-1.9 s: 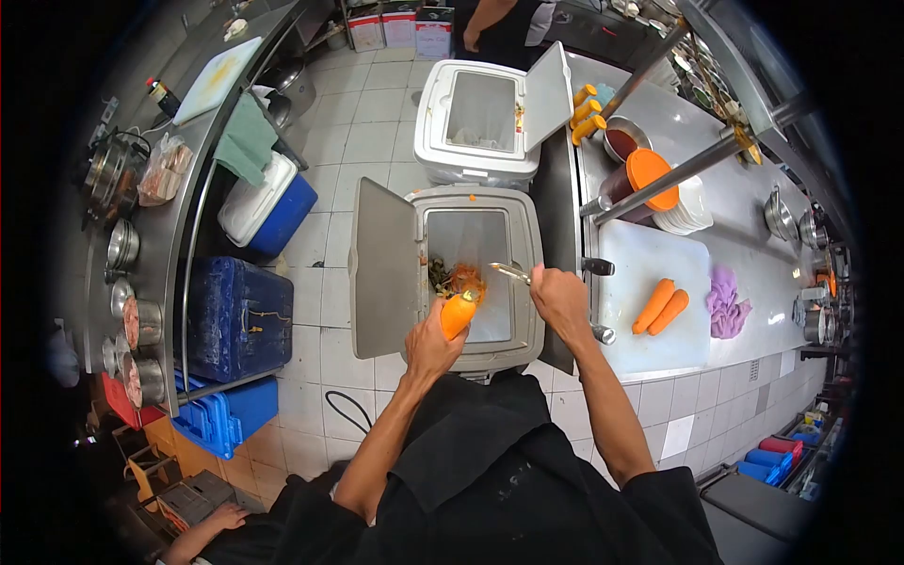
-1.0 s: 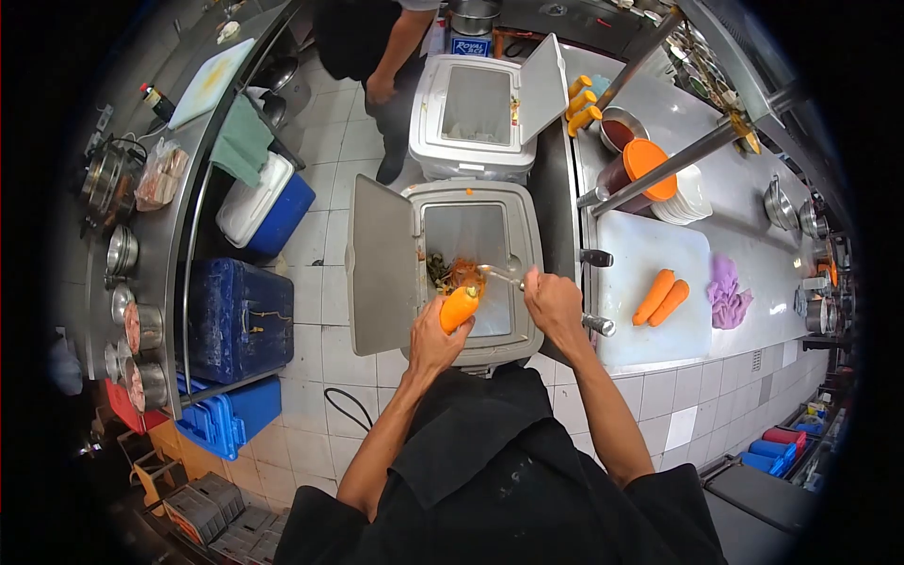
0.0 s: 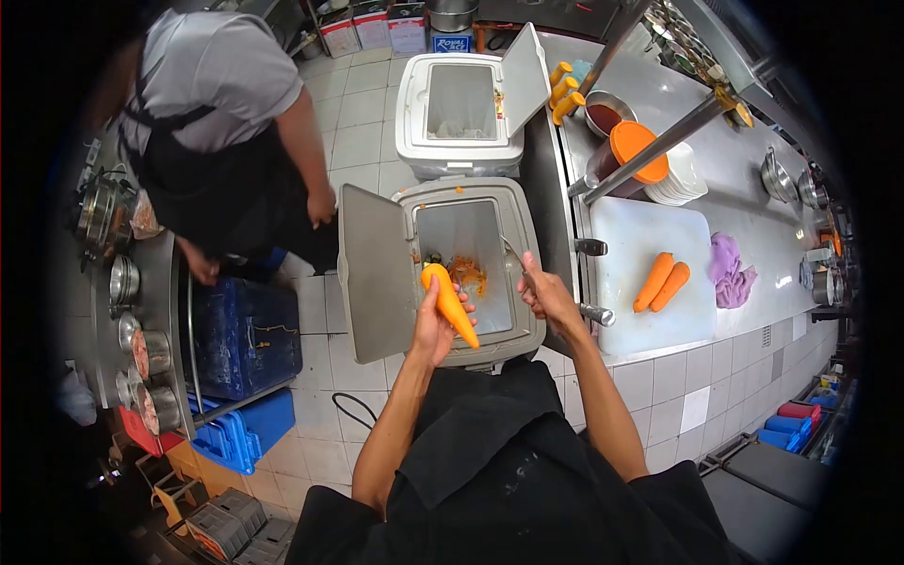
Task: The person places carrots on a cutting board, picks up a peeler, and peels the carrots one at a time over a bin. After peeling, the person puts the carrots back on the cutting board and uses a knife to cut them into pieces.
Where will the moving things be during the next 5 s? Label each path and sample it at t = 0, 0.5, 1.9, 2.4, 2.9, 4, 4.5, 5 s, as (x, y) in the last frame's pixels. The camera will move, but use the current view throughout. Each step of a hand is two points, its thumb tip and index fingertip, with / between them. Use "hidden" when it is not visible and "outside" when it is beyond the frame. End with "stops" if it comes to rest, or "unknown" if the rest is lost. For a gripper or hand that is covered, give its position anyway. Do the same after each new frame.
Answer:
tapered orange carrot: (449, 304) (491, 274) (648, 228) stops
thick orange carrot: (671, 285) (671, 285) (635, 270) (457, 302) (454, 309) (444, 322) (455, 331) (449, 322)
metal vegetable peeler: (516, 260) (536, 299) (702, 303) (477, 316) (459, 332) hidden (474, 295) (459, 345)
left hand: (432, 278)/(458, 287) (497, 263)/(506, 261) (642, 236)/(664, 257) (438, 286)/(464, 285) (434, 306)/(458, 302) (428, 311)/(451, 312) (441, 319)/(465, 320) (436, 312)/(456, 315)
right hand: (528, 260)/(524, 294) (521, 317)/(516, 311) (682, 313)/(704, 276) (486, 305)/(488, 320) (474, 314)/(496, 330) (486, 317)/(497, 323) (486, 291)/(492, 303) (481, 333)/(495, 347)

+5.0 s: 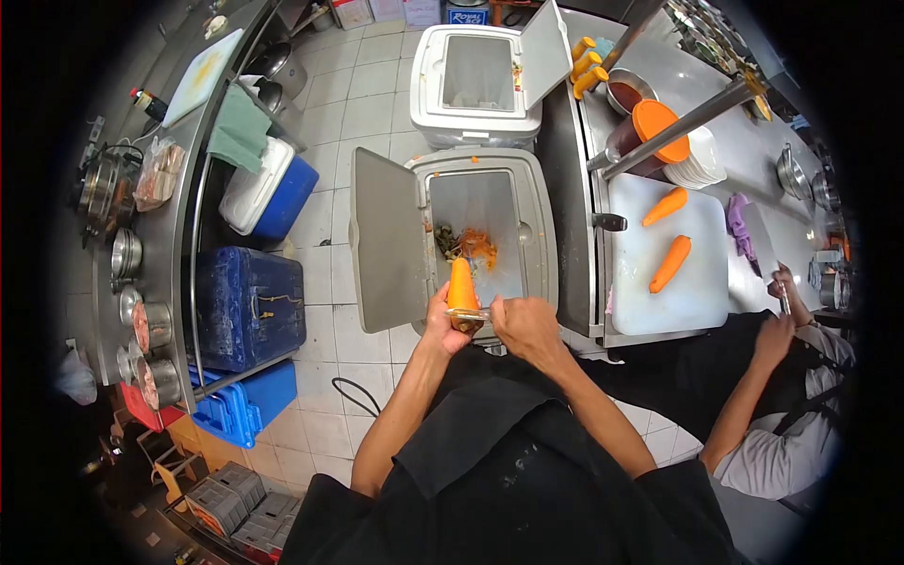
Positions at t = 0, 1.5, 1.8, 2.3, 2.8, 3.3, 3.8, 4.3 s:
metal vegetable peeler: (473, 315) hidden (487, 308) (501, 268) (492, 262) (478, 324) (525, 243) (465, 315)
left hand: (449, 281)/(470, 285) (453, 283)/(477, 285) (464, 279)/(488, 281) (455, 279)/(481, 284) (461, 275)/(485, 284) (455, 280)/(480, 288) (452, 287)/(479, 292) (449, 287)/(470, 292)
right hand: (497, 303)/(511, 318) (515, 279)/(523, 296) (507, 296)/(522, 310) (522, 265)/(526, 278) (504, 267)/(514, 277) (507, 314)/(520, 323) (518, 261)/(524, 273) (486, 301)/(499, 310)

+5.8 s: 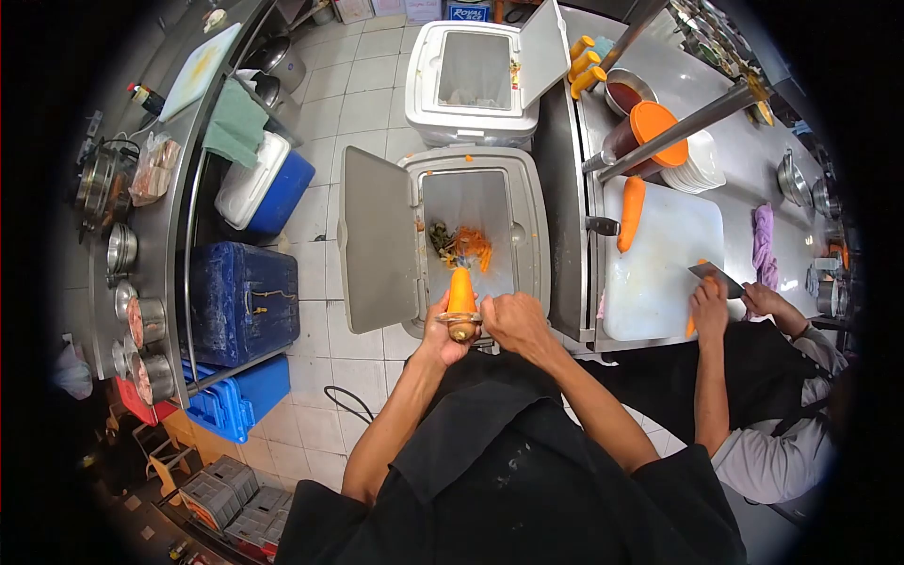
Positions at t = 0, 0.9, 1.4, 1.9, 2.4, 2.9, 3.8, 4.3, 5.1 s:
thick orange carrot: (460, 301) (441, 298) (443, 299) (445, 299) (456, 297) (451, 311) (448, 305) (464, 310) (460, 303)
metal vegetable peeler: (463, 318) (502, 291) (493, 298) (481, 307) (466, 318) (476, 270) (495, 278) (481, 270) (485, 254)
left hand: (445, 289)/(472, 294) (418, 280)/(452, 291) unknown
right hand: (487, 309)/(501, 315) (547, 261)/(552, 269) unknown

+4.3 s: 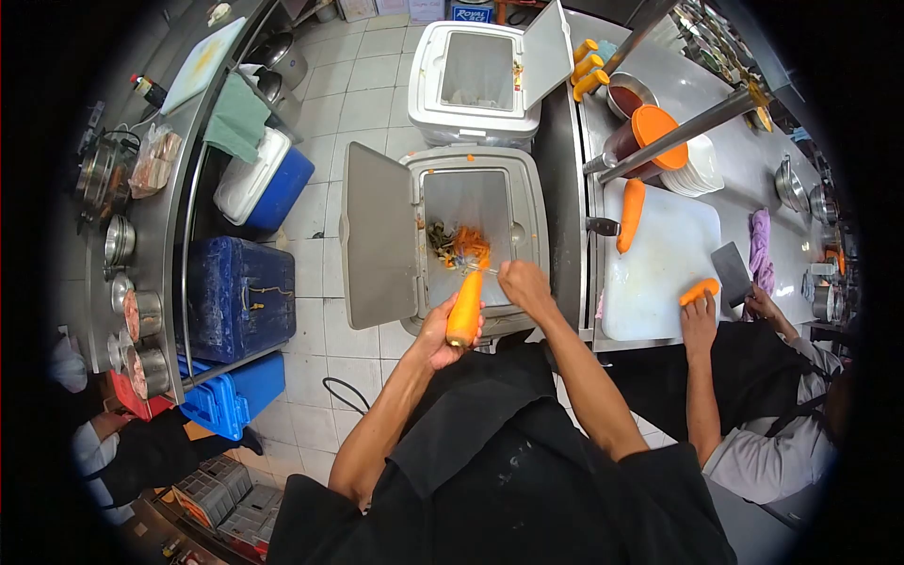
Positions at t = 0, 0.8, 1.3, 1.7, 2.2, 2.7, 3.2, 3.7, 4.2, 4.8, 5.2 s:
thick orange carrot: (465, 307) (461, 299) (465, 292) (475, 312) (473, 281) (461, 296) (469, 305) (471, 299) (466, 292) (467, 303) (466, 301)
metal vegetable peeler: (482, 268) (486, 252) (467, 316) (511, 236) (536, 293) (472, 277) (509, 254) (505, 259) (522, 254) (475, 292) (511, 275)
left hand: (454, 293)/(480, 306) (450, 283)/(479, 293) (454, 282)/(479, 290) (464, 293)/(490, 312) (458, 269)/(476, 268) (487, 306)/(478, 298) (484, 327)/(477, 303) (482, 314)/(474, 290) (474, 305)/(458, 287) (472, 316)/(458, 301) (486, 310)/(466, 294)
right hand: (503, 266)/(510, 278) (507, 250)/(514, 264) (494, 308)/(507, 315) (515, 236)/(516, 258) (514, 300)/(510, 310) (500, 253)/(515, 284) (535, 254)/(535, 274) (526, 258)/(530, 278) (544, 250)/(552, 270) (506, 277)/(515, 291) (536, 275)/(542, 293)

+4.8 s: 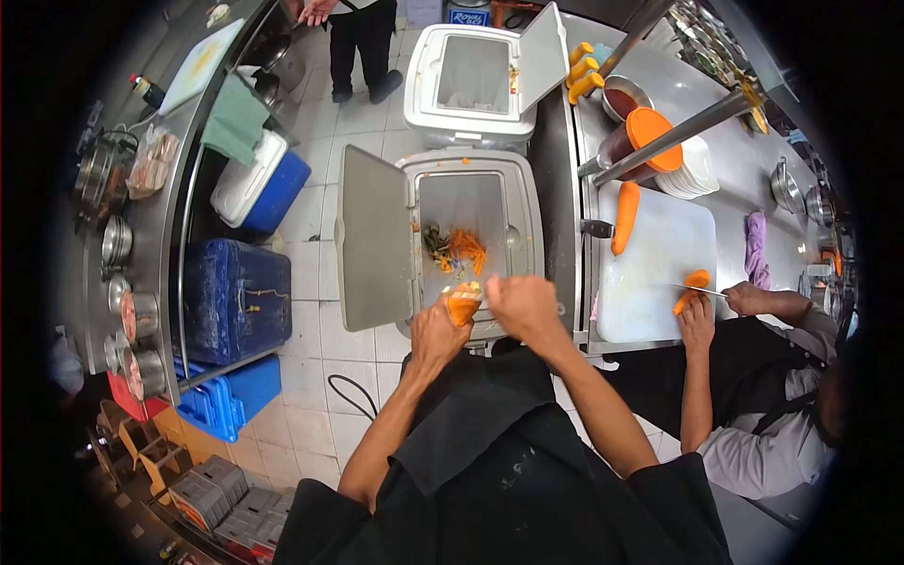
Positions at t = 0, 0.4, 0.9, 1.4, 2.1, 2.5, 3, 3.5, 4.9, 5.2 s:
metal vegetable peeler: (469, 294) (505, 278) (515, 272) (502, 273) (486, 287) (475, 294) (497, 265) (492, 278) (540, 280) (525, 274)
left hand: (466, 318)/(452, 303) (480, 313)/(461, 297) (469, 297)/(459, 284) (470, 312)/(458, 307) (476, 330)/(468, 327) (479, 327)/(475, 327) (477, 327)/(472, 325) (474, 316)/(464, 299) (481, 312)/(462, 292) (499, 316)/(477, 282)
right hand: (500, 280)/(509, 293) (530, 278)/(537, 296) (530, 275)/(532, 307) (526, 268)/(525, 296) (506, 282)/(515, 298) (506, 289)/(512, 293) (517, 261)/(525, 286) (512, 280)/(518, 287) (556, 280)/(564, 298) (520, 287)/(516, 293)

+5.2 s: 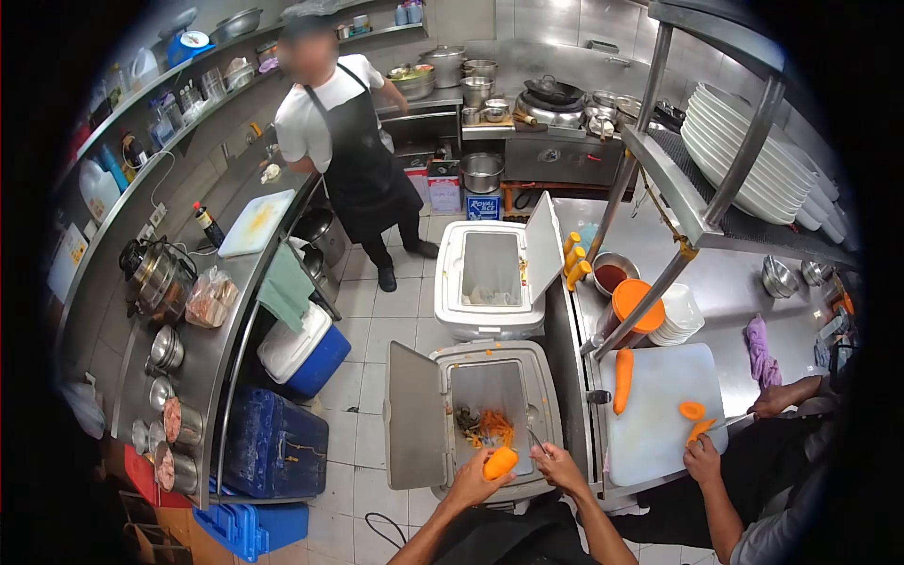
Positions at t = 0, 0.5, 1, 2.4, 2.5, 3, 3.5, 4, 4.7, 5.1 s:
thick orange carrot: (499, 463) (526, 448) (598, 428) (640, 454) stops
long orange carrot: (621, 380) (621, 380) (621, 380) (659, 371) (636, 356) (486, 450) (483, 457) (486, 476) (475, 456) (455, 439)
metal vegetable peeler: (537, 442) (562, 462) (610, 448) (615, 480) (611, 479) (508, 450) (489, 476) (497, 447) (496, 464) (518, 480)
left hand: (516, 474)/(498, 451) (516, 464)/(506, 433) (565, 433)/(561, 413) (649, 379)/(663, 358) (632, 376)/(629, 354) (475, 444)/(494, 455) (469, 451)/(492, 461) (473, 466)/(492, 477) (465, 449)/(490, 451) (446, 433)/(467, 440)
right hand: (532, 452)/(531, 457) (551, 447)/(551, 453) (599, 446)/(590, 436) (608, 475)/(602, 474) (602, 474)/(597, 475) (522, 453)/(524, 465) (507, 461)/(520, 478) (509, 443)/(519, 457) (506, 455)/(521, 484) (520, 466)/(536, 487)

